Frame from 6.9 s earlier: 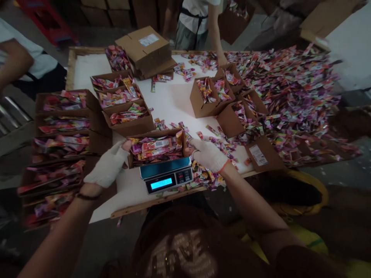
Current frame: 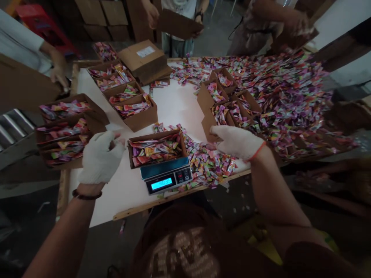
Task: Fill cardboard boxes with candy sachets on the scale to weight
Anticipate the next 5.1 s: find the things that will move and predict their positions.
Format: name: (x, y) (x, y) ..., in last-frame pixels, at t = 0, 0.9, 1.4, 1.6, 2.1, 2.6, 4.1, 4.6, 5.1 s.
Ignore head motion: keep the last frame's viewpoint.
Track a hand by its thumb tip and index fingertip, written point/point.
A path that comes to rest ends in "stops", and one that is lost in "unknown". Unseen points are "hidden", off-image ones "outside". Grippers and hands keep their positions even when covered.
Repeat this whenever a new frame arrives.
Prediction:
cardboard box of candy sachets: (157, 150) hidden hidden hidden (82, 139) stops
cardboard box of candy sachets: (217, 121) (217, 121) (215, 120) (203, 126) (158, 149) (158, 153) (69, 168) stops
cardboard box of candy sachets: (234, 116) (234, 116) (234, 116) (234, 116) (234, 116) (234, 116) (233, 113) (211, 123) (155, 163)
right hand: (211, 142)/(206, 138) (174, 139)/(171, 128) (216, 129)/(211, 129) unknown

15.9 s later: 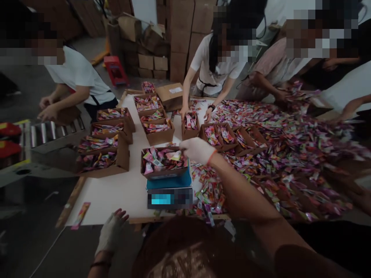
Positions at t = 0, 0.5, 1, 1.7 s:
right hand: (186, 152)/(181, 154) (185, 168)/(180, 171) (202, 148)/(204, 148) (203, 168)/(186, 157)

